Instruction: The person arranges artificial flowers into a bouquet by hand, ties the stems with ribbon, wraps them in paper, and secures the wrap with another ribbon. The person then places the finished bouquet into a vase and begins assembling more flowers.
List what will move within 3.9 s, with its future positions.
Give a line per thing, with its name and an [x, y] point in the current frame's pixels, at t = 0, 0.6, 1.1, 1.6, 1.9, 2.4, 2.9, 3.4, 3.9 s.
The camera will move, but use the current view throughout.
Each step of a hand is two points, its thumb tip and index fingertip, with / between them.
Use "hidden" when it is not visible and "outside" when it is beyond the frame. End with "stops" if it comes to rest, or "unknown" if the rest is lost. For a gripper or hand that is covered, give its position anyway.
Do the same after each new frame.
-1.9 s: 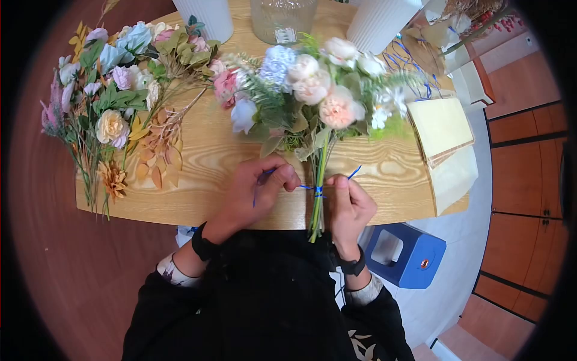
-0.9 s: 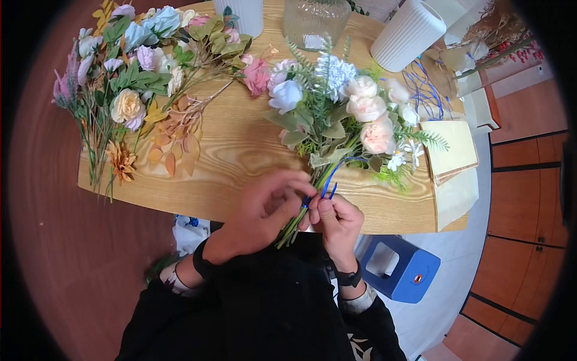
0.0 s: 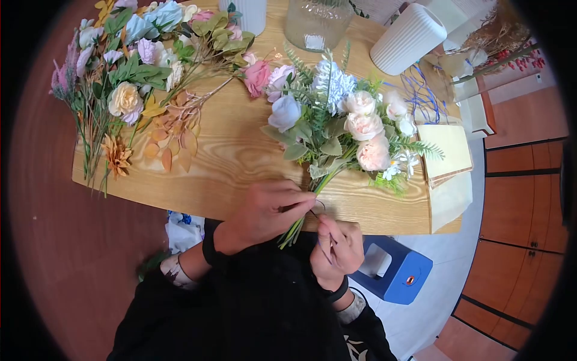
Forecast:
thin blue ribbon: [316, 208] [307, 221] [306, 209] [294, 198] [293, 197] [304, 202] [300, 207] [303, 209] [305, 214]
left hand: [308, 204]/[312, 196] [307, 196]/[309, 190] [309, 209]/[311, 203] [304, 203]/[303, 202] [302, 205]/[299, 203] [295, 211]/[298, 203] [298, 211]/[302, 202] [277, 206]/[284, 199] [303, 191]/[303, 206]
right hand: [322, 222]/[327, 216] [325, 227]/[315, 229] [305, 211]/[309, 198] [308, 207]/[308, 195] [306, 208]/[307, 197] [307, 206]/[304, 206] [308, 207]/[306, 206] [338, 210]/[331, 214] [337, 203]/[325, 215]

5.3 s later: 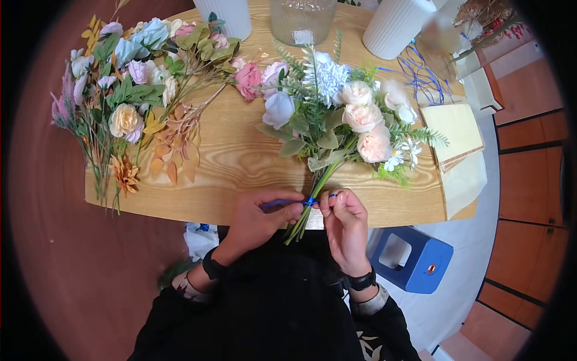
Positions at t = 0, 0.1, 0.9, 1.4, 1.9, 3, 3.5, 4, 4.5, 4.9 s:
thin blue ribbon: [310, 202] [311, 202] [312, 201] [317, 208] [322, 189] [309, 195] [311, 200] [300, 197] [311, 189] [308, 197]
left hand: [299, 208]/[301, 196] [298, 208]/[301, 196] [289, 207]/[305, 202] [303, 207]/[313, 203] [312, 195]/[311, 191] [309, 198]/[306, 199] [305, 196]/[302, 197] [310, 197]/[307, 193] [304, 209]/[310, 199] [296, 201]/[301, 199]
right hand: [343, 191]/[333, 203] [344, 193]/[334, 203] [341, 193]/[335, 201] [340, 194]/[335, 204] [353, 198]/[343, 205] [318, 203]/[318, 194] [316, 204]/[316, 196] [317, 200]/[318, 197] stops

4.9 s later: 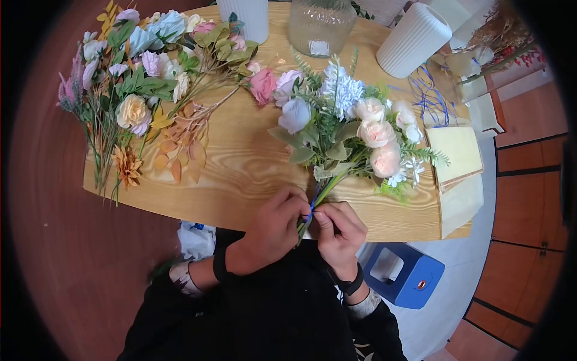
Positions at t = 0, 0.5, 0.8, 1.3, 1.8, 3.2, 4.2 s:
pastel artificial flower bouquet: [348, 135] [347, 140] [349, 146] [348, 145] [334, 97] [266, 114] [237, 94]
cream wrapping paper sheet: [454, 153] [454, 153] [454, 153] [454, 153] [454, 153] [463, 145] [366, 181]
left hand: [300, 211]/[306, 209] [299, 217]/[307, 211] [281, 219]/[294, 215] [301, 228]/[303, 201] [306, 190]/[308, 174] [232, 175]/[235, 162] [195, 162]/[198, 150]
right hand: [321, 210]/[321, 208] [317, 211]/[317, 211] [341, 218]/[339, 217] [327, 208]/[334, 188] [404, 210]/[404, 203] [438, 161]/[446, 155] [336, 242]/[336, 232]

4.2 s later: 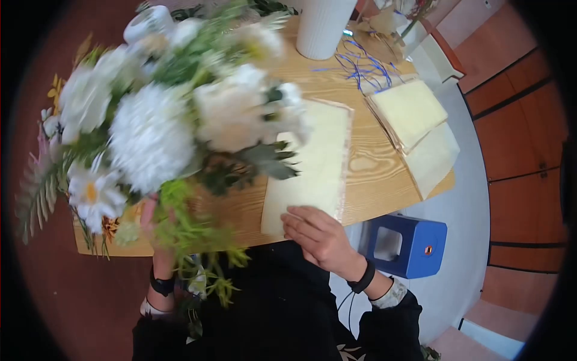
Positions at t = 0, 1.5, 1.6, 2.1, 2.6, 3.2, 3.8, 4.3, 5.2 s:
pastel artificial flower bouquet: [171, 131] [400, 121] [404, 104] [377, 130] [375, 87] [360, 100] [375, 96] [365, 86] [376, 101]
cream wrapping paper sheet: [308, 170] [293, 166] [283, 161] [264, 180] [281, 165] stops
left hand: [154, 201]/[154, 190] [274, 218]/[276, 186] [267, 219]/[267, 187] [250, 225]/[255, 196] [271, 145]/[282, 100] [337, 151]/[337, 97] [324, 189]/[340, 140] [316, 144]/[363, 83] [288, 148]/[315, 123]
right hand: [297, 237]/[293, 228] [398, 132]/[406, 113] [398, 108]/[403, 88] [376, 125]/[376, 104] [366, 115]/[359, 100] [375, 141]/[365, 127] [375, 140]/[362, 128] [366, 125]/[351, 116] [357, 131]/[342, 122]

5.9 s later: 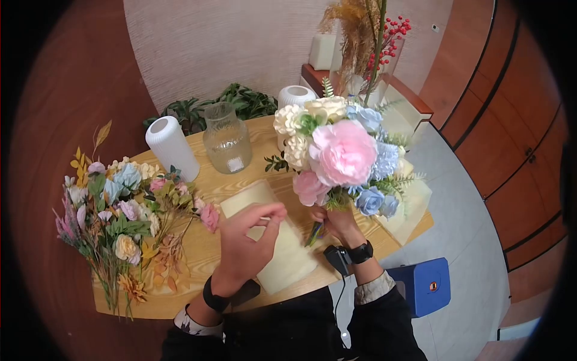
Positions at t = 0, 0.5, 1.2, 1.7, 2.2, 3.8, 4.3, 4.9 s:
pastel artificial flower bouquet: [343, 158] [356, 180] [345, 223] [337, 208] [343, 171] [361, 159] [356, 182] [347, 190]
left hand: [277, 221]/[281, 208] [271, 290]/[279, 274] [268, 300]/[272, 286] [270, 298]/[277, 282] [271, 297]/[278, 282] unknown
right hand: [315, 204]/[323, 209] [333, 222]/[332, 214] [356, 252]/[356, 244] [347, 229]/[346, 220] [339, 212]/[338, 204] [337, 200]/[345, 189] [344, 214]/[352, 205] [345, 207]/[355, 197]

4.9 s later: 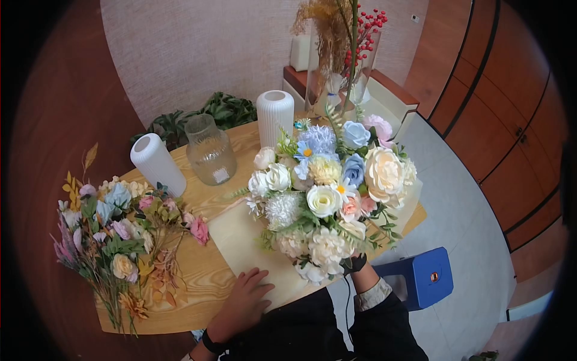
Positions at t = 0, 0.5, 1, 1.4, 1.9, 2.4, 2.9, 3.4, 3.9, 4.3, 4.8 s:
pastel artificial flower bouquet: [332, 191] [338, 190] [337, 185] [338, 205] [346, 229] [339, 172] [329, 180] [327, 184] [337, 185] [339, 195] [338, 214]
right hand: [332, 208]/[341, 198] [347, 207]/[356, 198] [343, 199]/[353, 190] [346, 207]/[356, 199] [365, 254]/[373, 247] [305, 222]/[308, 212] [303, 219]/[307, 218] [300, 225]/[303, 231] [313, 230]/[312, 223] [310, 232]/[309, 225] [302, 235]/[300, 229]

